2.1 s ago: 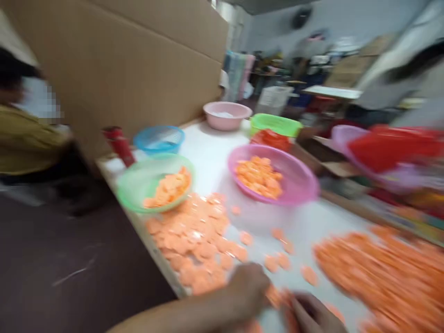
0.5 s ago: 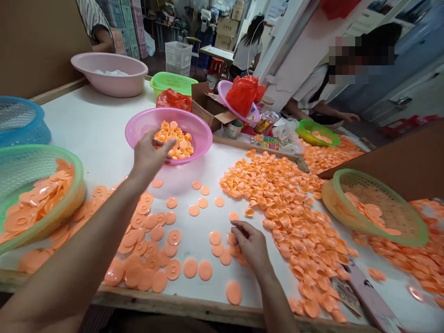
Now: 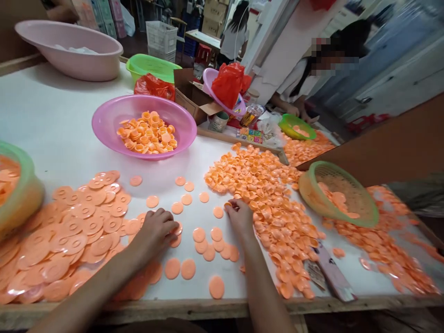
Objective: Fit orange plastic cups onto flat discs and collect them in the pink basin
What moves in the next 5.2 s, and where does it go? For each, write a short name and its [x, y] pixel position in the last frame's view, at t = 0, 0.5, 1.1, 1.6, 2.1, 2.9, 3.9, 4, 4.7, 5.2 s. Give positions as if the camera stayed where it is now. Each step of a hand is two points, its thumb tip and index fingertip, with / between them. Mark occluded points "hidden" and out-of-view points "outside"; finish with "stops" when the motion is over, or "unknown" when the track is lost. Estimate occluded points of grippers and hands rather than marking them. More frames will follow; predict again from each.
small orange plastic cup: [232, 203] [201, 220] [197, 217] [176, 190] [161, 171] hidden hidden hidden hidden hidden
small orange plastic cup: hidden hidden hidden hidden [230, 207] [201, 229] [188, 235] [181, 221] hidden hidden
flat orange plastic disc: hidden hidden hidden hidden hidden [201, 222] [188, 229] [178, 216] hidden hidden
left hand: [174, 232]/[177, 234] [184, 223]/[186, 227] [193, 217]/[195, 223] [177, 191]/[178, 193] [160, 174]/[157, 173] [194, 232]/[203, 220] [181, 242]/[188, 233] [174, 217]/[177, 211] [156, 173]/[152, 177] [161, 214]/[165, 209]
right hand: [229, 203]/[229, 202] [203, 216]/[202, 219] [200, 217]/[200, 220] [229, 203]/[222, 195] [233, 206]/[231, 206] [203, 233]/[202, 219] [194, 239]/[193, 223] [209, 225]/[205, 216] [224, 213]/[222, 206] [224, 212]/[224, 213]

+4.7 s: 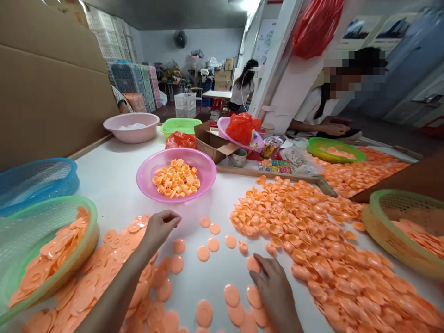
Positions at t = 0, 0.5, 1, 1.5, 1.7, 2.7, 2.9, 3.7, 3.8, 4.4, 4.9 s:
small orange plastic cup: hidden hidden hidden hidden [248, 243] [244, 263] [244, 268] [236, 262] [236, 263] [239, 262] [240, 281]
left hand: [180, 216]/[177, 219] [185, 261]/[189, 255] [176, 328]/[184, 330] [216, 279]/[225, 282] [232, 267]/[237, 273] [241, 261]/[245, 260] [243, 259]/[245, 261] [228, 264]/[227, 273] [229, 267]/[226, 273] [237, 258]/[238, 259] [241, 288]/[244, 272]
right hand: [255, 265]/[252, 254] [255, 264]/[257, 265] [269, 266]/[261, 260] [242, 244]/[240, 236] [242, 245]/[244, 239] [243, 263]/[251, 268] [244, 259]/[250, 264] [242, 262]/[250, 269] [239, 261]/[246, 267] [237, 258]/[245, 264] [243, 278]/[244, 283]

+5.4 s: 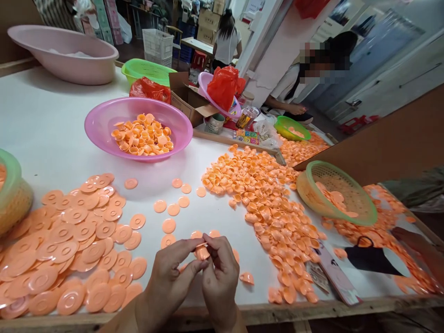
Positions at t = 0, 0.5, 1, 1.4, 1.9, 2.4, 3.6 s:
small orange plastic cup: [202, 253] [198, 256] [191, 256] [196, 260] [194, 260] [191, 248] [184, 234]
flat orange plastic disc: [201, 245] [198, 249] [191, 248] [195, 252] [195, 253] [186, 249] [181, 233]
left hand: [202, 258]/[207, 243] [197, 260]/[205, 246] [192, 263]/[193, 245] [195, 264]/[197, 252] [196, 264]/[199, 252] [181, 239]/[185, 254] [186, 232]/[182, 228]
right hand: [207, 250]/[201, 239] [204, 254]/[200, 244] [200, 256]/[196, 243] [204, 259]/[198, 247] [196, 257]/[193, 250] [187, 256]/[187, 243] unknown

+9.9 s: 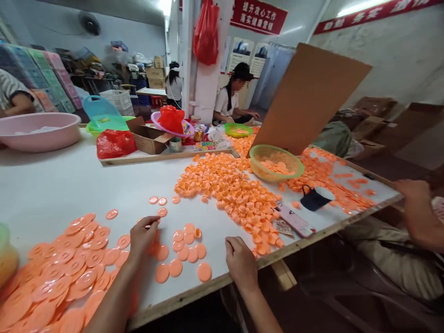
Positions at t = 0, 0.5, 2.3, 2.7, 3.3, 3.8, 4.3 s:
translucent pink plastic basin: hidden hidden [251, 191] [210, 162] [138, 164] stops
left hand: [157, 219]/[160, 217] [194, 259]/[187, 224] [177, 228]/[177, 207] [185, 226]/[183, 205] [140, 237]/[132, 210] [130, 250]/[121, 228] [142, 251]/[138, 223]
right hand: [231, 242]/[226, 241] [194, 239]/[189, 231] [245, 218]/[242, 210] [219, 189]/[210, 186] [159, 185]/[148, 183] [161, 227]/[156, 221] [163, 219]/[155, 214]

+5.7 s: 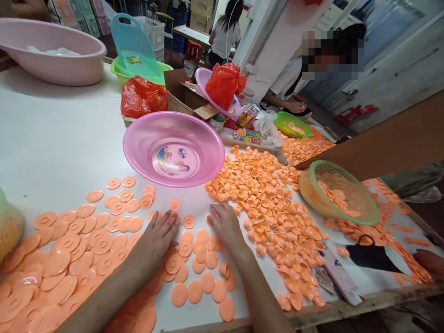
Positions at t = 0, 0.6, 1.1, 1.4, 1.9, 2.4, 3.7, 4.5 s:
flat orange plastic disc: hidden hidden hidden [180, 251] [180, 251] [182, 253] [180, 266] [194, 257]
left hand: [171, 235]/[179, 220] [185, 249]/[196, 241] [178, 233]/[180, 236] [176, 229]/[179, 232] [163, 263]/[173, 247] [177, 249]/[177, 254] [167, 280]/[181, 279] [190, 251]/[186, 260]
right hand: [211, 213]/[206, 207] [202, 234]/[201, 232] [204, 241]/[200, 241] [201, 249]/[201, 249] [217, 245]/[214, 240] [216, 251]/[206, 251] [235, 259]/[227, 258] [214, 263]/[210, 260]

